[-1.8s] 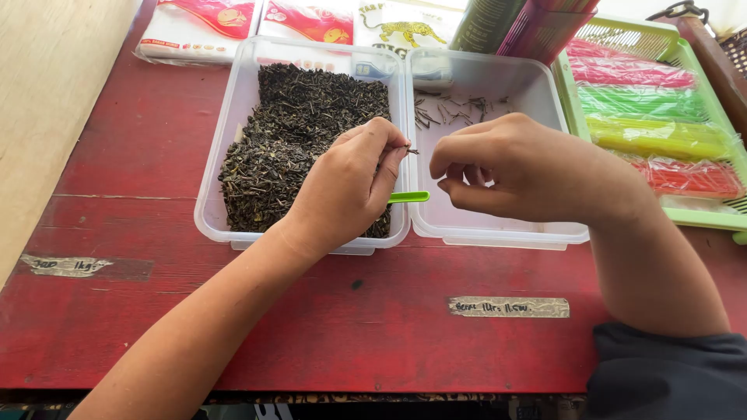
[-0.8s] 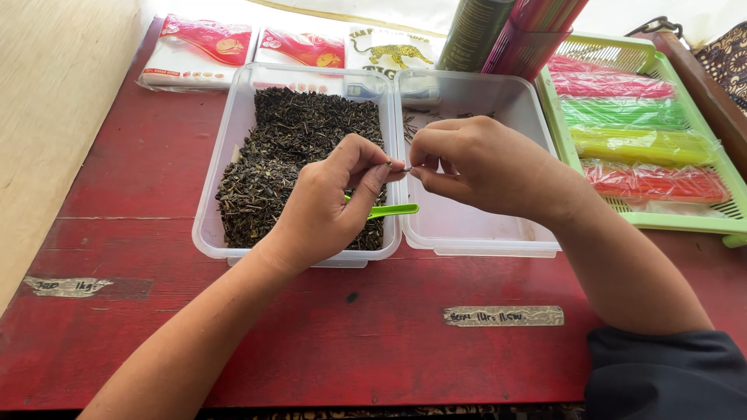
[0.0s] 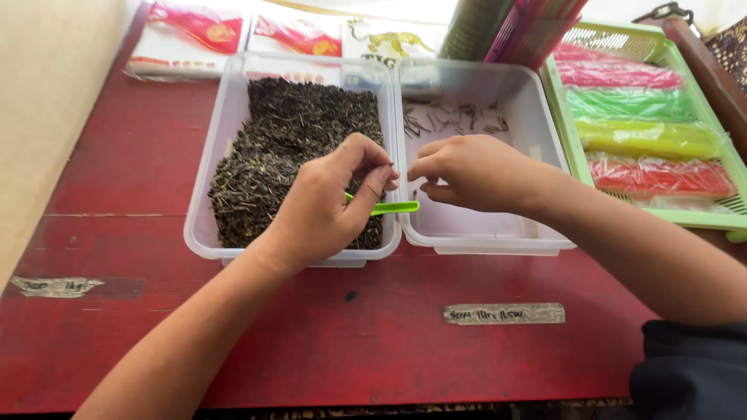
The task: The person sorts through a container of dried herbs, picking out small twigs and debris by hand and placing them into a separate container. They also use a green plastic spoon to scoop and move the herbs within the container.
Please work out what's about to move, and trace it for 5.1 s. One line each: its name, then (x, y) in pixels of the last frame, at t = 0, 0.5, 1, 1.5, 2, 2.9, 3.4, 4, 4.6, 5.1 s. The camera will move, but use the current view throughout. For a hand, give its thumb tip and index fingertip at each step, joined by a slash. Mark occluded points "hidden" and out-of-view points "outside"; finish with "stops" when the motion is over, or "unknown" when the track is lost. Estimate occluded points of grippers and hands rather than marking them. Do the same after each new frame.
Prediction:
small dark twig: (391, 165) (389, 166) (390, 168) (391, 169) (400, 176) (403, 180) (410, 176) (414, 204) hidden hidden
left hand: (385, 171)/(385, 172) (385, 170)/(386, 173) (386, 175)/(381, 177) (385, 177)/(383, 177) (396, 187)/(395, 184) (398, 188)/(395, 188) (394, 188)/(392, 188) (391, 184)/(388, 186) (364, 170)/(363, 174) (267, 107)/(260, 114)
right hand: (432, 188)/(415, 187) (440, 181)/(442, 181) (424, 209)/(421, 206) (424, 217)/(419, 206) (402, 184)/(408, 177) (411, 179)/(417, 177) (429, 175)/(431, 176) (431, 202)/(439, 201) (422, 205)/(444, 200) (422, 173)/(443, 171)

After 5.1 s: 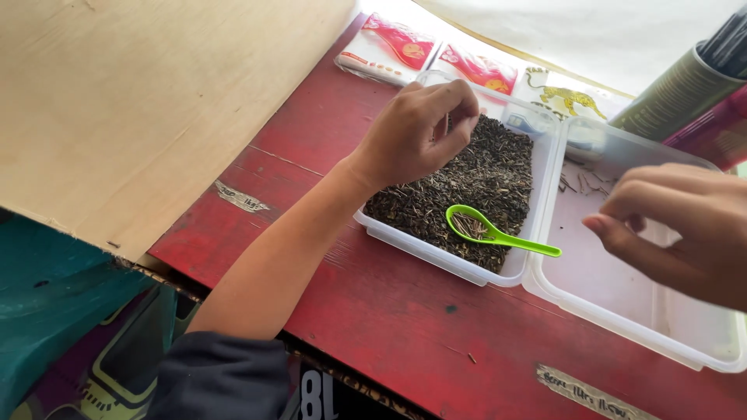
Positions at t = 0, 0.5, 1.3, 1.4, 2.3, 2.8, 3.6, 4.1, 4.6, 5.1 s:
left hand: (471, 121)/(465, 124) (449, 117)/(448, 116) (439, 125)/(438, 119) (439, 125)/(434, 124) (445, 134)/(424, 141) (445, 129)/(442, 130) (445, 117)/(445, 120) (447, 113)/(446, 122) (451, 138)/(423, 163) (451, 133)/(426, 158)
right hand: (591, 223)/(611, 229) (508, 146)/(512, 144) (472, 150)/(463, 148) (478, 148)/(459, 148) (464, 158)/(464, 166) (464, 157)/(456, 153) (483, 116)/(477, 119) (482, 118)/(459, 136) (513, 87)/(484, 107) (497, 132)/(497, 136)

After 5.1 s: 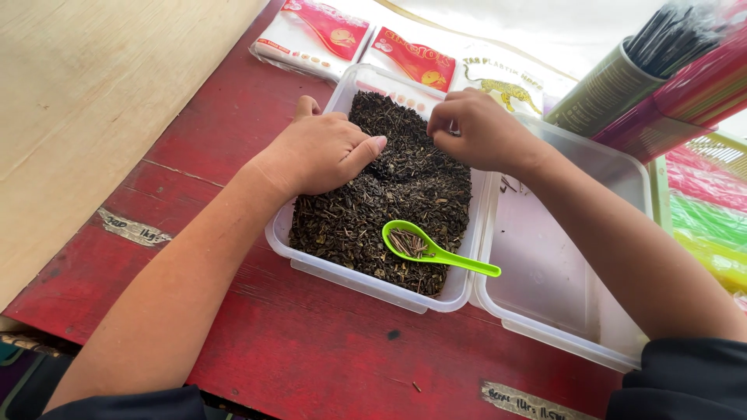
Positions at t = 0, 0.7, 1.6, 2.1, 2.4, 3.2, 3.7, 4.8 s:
left hand: (382, 140)/(359, 166) (380, 144)/(356, 170) (380, 162)/(375, 166) (377, 161)/(372, 149) (374, 159)/(355, 162) (373, 161)/(375, 142) (376, 165)/(362, 156) (385, 133)/(379, 134)
right hand: (432, 133)/(433, 137) (432, 133)/(407, 144) (411, 147)/(392, 148) (409, 160)/(392, 161) (410, 151)/(408, 156) (413, 153)/(405, 154) (418, 156)/(395, 150) (432, 166)/(386, 148)

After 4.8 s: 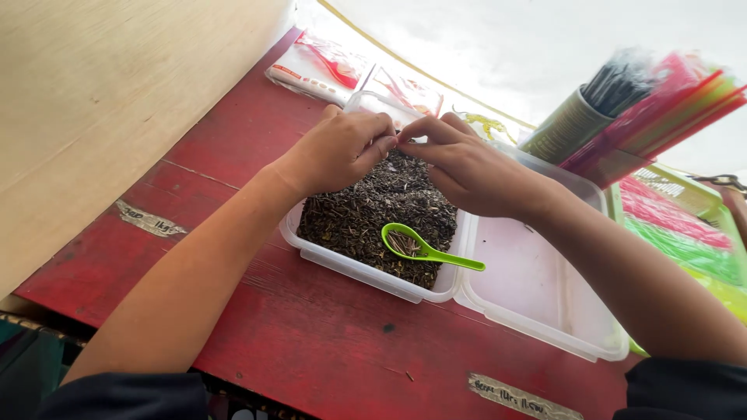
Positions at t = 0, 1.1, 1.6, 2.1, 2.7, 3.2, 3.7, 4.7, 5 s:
thin curved twig: (396, 141) (487, 259) hidden hidden hidden hidden hidden hidden hidden
left hand: (392, 142)/(386, 143) (446, 200)/(430, 205) (445, 203)/(431, 209) (425, 161)/(419, 160) (419, 158)/(416, 153) (415, 167)/(414, 173) (402, 187)/(392, 186) (378, 158)/(373, 162) (371, 147)/(364, 152)
right hand: (432, 168)/(394, 152) (497, 259)/(502, 259) (490, 266)/(499, 267) (467, 176)/(481, 176) (446, 164)/(451, 158) (437, 166)/(443, 158) (459, 177)/(465, 176) (465, 202)/(449, 199) (455, 218)/(450, 214)

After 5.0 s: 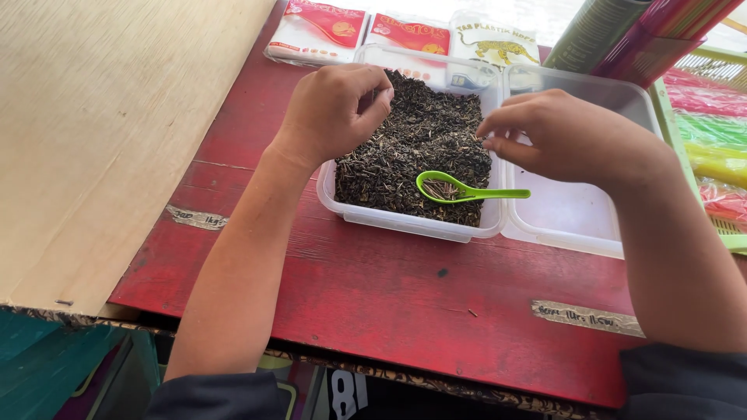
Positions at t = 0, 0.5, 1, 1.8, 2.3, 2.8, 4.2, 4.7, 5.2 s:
short dark twig: hidden hidden hidden hidden hidden hidden (416, 100) (500, 146) (528, 187)
left hand: (386, 94)/(379, 101) (380, 94)/(375, 102) (382, 170)/(359, 180) (389, 114)/(398, 116) (389, 131)/(386, 133) (370, 169)/(369, 166) (412, 101)/(408, 113) (483, 154)/(478, 163) (460, 151)/(453, 165)
right hand: (486, 146)/(480, 144) (515, 198)/(518, 187) (507, 201)/(514, 190) (523, 195)/(529, 194) (510, 202)/(516, 191) (477, 188)/(495, 174) (418, 109)/(425, 113) (501, 149)/(508, 154) (548, 185)/(554, 196)

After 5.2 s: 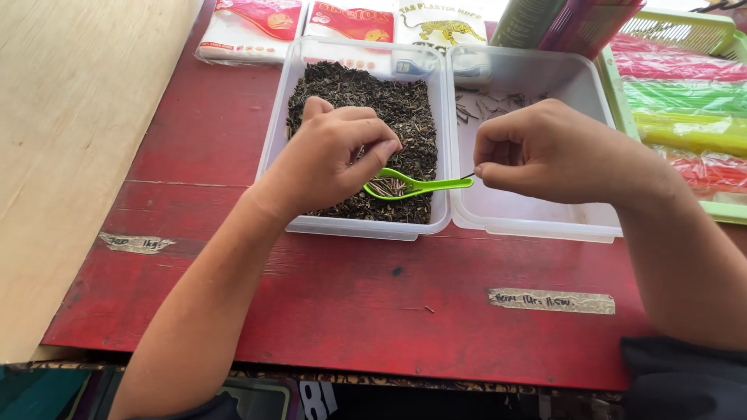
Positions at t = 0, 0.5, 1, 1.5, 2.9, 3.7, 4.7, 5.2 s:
left hand: (392, 146)/(390, 160) (352, 139)/(338, 153) (320, 162)/(314, 167) (322, 154)/(314, 160) (419, 164)/(415, 171) (412, 190)/(411, 172) (415, 195)/(389, 186) (408, 196)/(380, 192)
right hand: (488, 172)/(495, 183) (475, 170)/(486, 178) (369, 159)/(383, 152) (346, 135)/(358, 130) (472, 173)/(485, 179) (465, 185)/(478, 181) (452, 192)/(481, 190) (462, 125)/(492, 141)

